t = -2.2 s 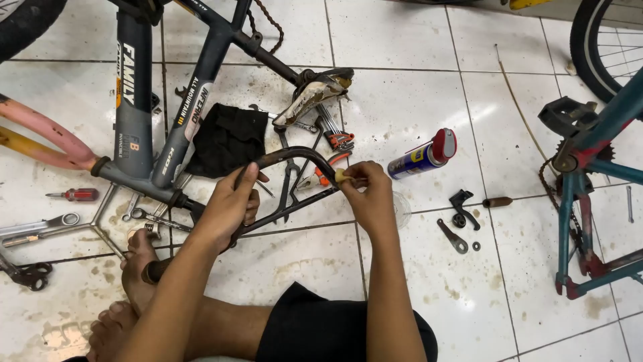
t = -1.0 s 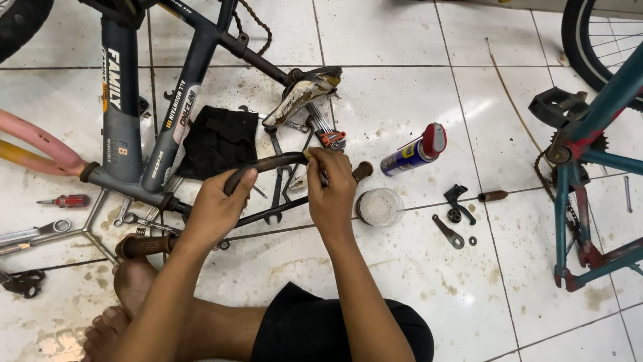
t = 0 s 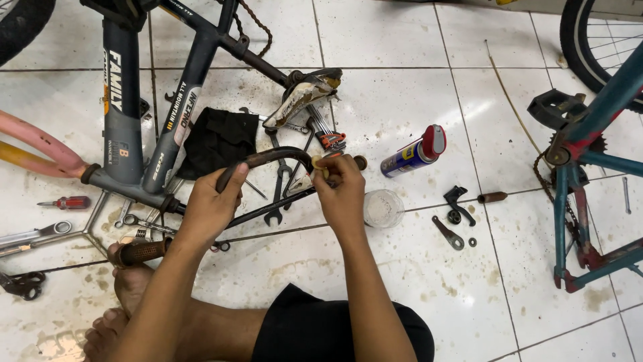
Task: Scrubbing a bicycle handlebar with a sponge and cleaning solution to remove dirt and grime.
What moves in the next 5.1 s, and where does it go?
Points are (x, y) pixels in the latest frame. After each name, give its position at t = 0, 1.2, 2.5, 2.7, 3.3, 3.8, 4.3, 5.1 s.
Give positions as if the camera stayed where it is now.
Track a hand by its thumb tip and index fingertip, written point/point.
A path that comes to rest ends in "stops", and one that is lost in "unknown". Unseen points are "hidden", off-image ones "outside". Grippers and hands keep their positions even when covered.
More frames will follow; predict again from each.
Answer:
black bicycle handlebar: (249, 187) (248, 183) (241, 178) stops
small yellow sponge: (320, 164) (336, 179) (335, 172) (322, 170) (335, 170) (329, 165) (308, 161) (327, 173)
left hand: (239, 164)/(240, 198) (237, 159)/(241, 192) (216, 152)/(229, 181) stops
right hand: (317, 175)/(316, 166) (336, 185)/(336, 179) (335, 181)/(337, 175) (322, 179)/(325, 172) (334, 177)/(333, 166) (328, 172)/(331, 158) (316, 167)/(307, 156) (320, 177)/(325, 165)

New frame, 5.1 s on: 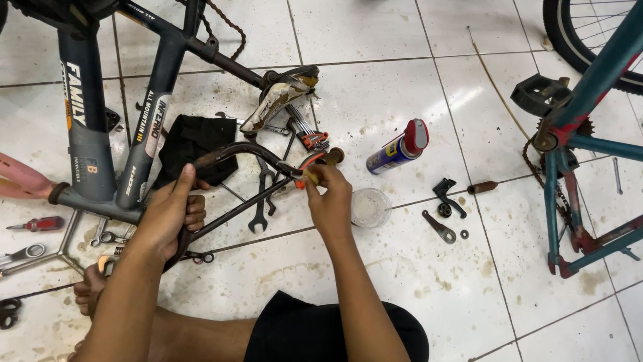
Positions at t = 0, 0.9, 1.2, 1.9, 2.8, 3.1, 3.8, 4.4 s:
black bicycle handlebar: (216, 186) (215, 187) (215, 187) (214, 186) (218, 187) (222, 189) (226, 191) (223, 202)
small yellow sponge: (310, 175) (285, 165) (318, 175) (314, 172) (286, 173) (301, 166) (284, 159) (232, 164)
left hand: (187, 163)/(209, 189) (188, 166)/(210, 190) (186, 164)/(207, 189) (183, 164)/(205, 189) (189, 165)/(209, 192) (190, 166)/(212, 191) (211, 170)/(228, 194) (194, 174)/(233, 195)
right hand: (304, 179)/(308, 168) (284, 171)/(283, 161) (315, 180)/(319, 165) (314, 180)/(317, 166) (280, 174)/(282, 163) (293, 169)/(299, 158) (287, 164)/(285, 151) (245, 167)/(230, 161)

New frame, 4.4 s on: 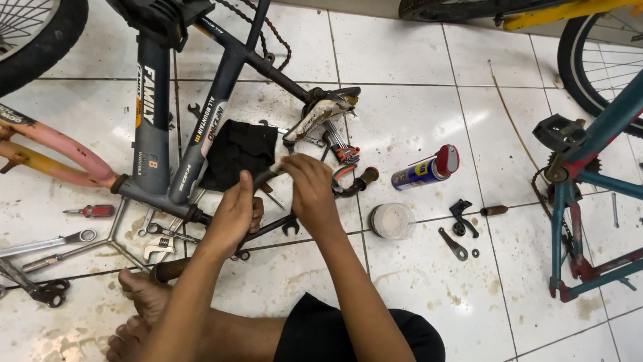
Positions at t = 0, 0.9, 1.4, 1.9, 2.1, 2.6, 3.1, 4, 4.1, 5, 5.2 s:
small yellow sponge: (280, 166) hidden hidden hidden (317, 175) (307, 173) (297, 174) (265, 183) (278, 179) (291, 178) (294, 178)
left hand: (243, 171)/(271, 194) (246, 174)/(270, 206) (243, 174)/(270, 203) (245, 175)/(269, 205) (239, 175)/(266, 199) (233, 172)/(266, 197) (236, 175)/(267, 195) (238, 172)/(272, 202) (233, 173)/(268, 201) (240, 174)/(257, 215) (237, 173)/(256, 216)
right hand: (291, 169)/(279, 163) (272, 188)/(256, 179) (270, 189)/(254, 175) (263, 189)/(257, 177) (308, 175)/(317, 166) (306, 174)/(310, 169) (296, 177)/(296, 171) (265, 190)/(260, 181) (280, 184)/(276, 177) (268, 190)/(260, 183) (293, 183)/(291, 174)

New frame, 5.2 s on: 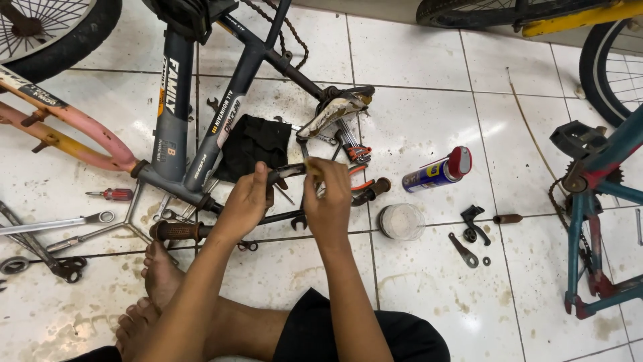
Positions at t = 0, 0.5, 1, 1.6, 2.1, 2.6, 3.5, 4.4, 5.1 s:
small yellow sponge: (310, 166) (322, 165) (299, 171) (332, 169) (320, 167) (356, 159) (334, 179) (332, 182) (304, 198)
left hand: (256, 159)/(271, 203) (256, 161)/(277, 197) (256, 160)/(285, 189) (252, 158)/(280, 193) (256, 159)/(272, 198) (305, 204)/(274, 198) (291, 183)/(283, 195) (279, 204)/(281, 204) (282, 208)/(277, 203)
right hand: (309, 171)/(307, 161) (314, 169)/(319, 162) (297, 174)/(296, 168) (328, 169)/(329, 163) (317, 168)/(316, 160) (361, 164)/(364, 159) (333, 183)/(335, 175) (327, 185)/(328, 177) (301, 202)/(298, 195)

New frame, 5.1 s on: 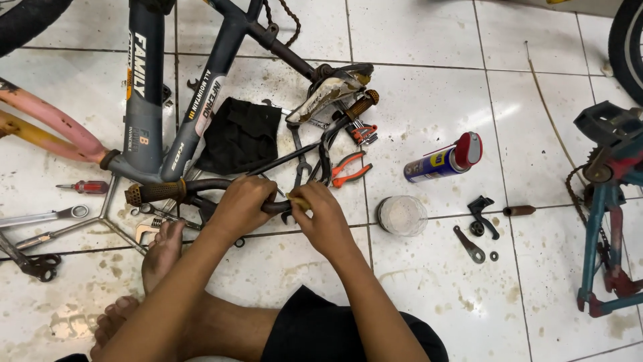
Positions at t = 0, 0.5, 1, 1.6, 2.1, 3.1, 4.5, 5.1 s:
black bicycle handlebar: (276, 189) (278, 189) (280, 191) (278, 194) (278, 194) (268, 192) (232, 291) (241, 228)
small yellow sponge: (297, 201) (308, 198) (332, 181) (325, 190) (317, 192) (306, 197) (287, 313) (317, 184)
left hand: (275, 209)/(269, 203) (282, 223)/(268, 205) (284, 225)/(270, 212) (279, 228)/(265, 214) (280, 230)/(268, 214) (203, 205)/(202, 201) (91, 277)/(83, 255) (180, 242)/(151, 206)
right hand: (294, 205)/(290, 197) (302, 201)/(299, 193) (327, 184)/(325, 179) (322, 196)/(323, 189) (315, 197)/(314, 191) (301, 203)/(304, 193) (282, 315)/(305, 299) (316, 183)/(330, 173)

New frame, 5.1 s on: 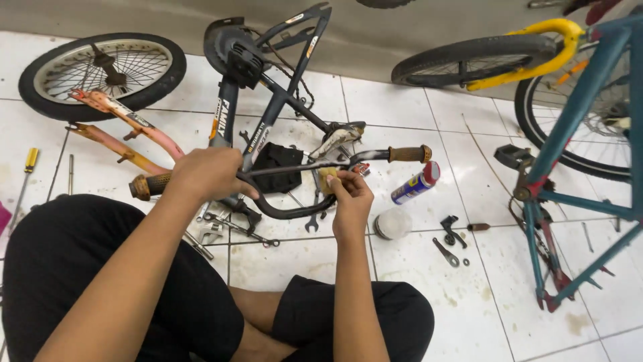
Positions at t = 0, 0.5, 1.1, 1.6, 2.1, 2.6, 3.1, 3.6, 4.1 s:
black bicycle handlebar: (286, 192) (289, 173) (288, 180) (291, 188) stops
small yellow sponge: (328, 179) (318, 167) (325, 160) (310, 169) (306, 170) (300, 170) (306, 169) stops
left hand: (254, 194)/(235, 179) (262, 163)/(245, 171) (268, 176)/(250, 177) (272, 186)/(253, 187) (274, 186)/(257, 185) stops
right hand: (328, 177)/(336, 173) (318, 167)/(324, 164) (322, 162)/(323, 155) (311, 174)/(308, 166) (308, 176)/(303, 168) (301, 180)/(295, 170) (306, 179)/(301, 168) stops

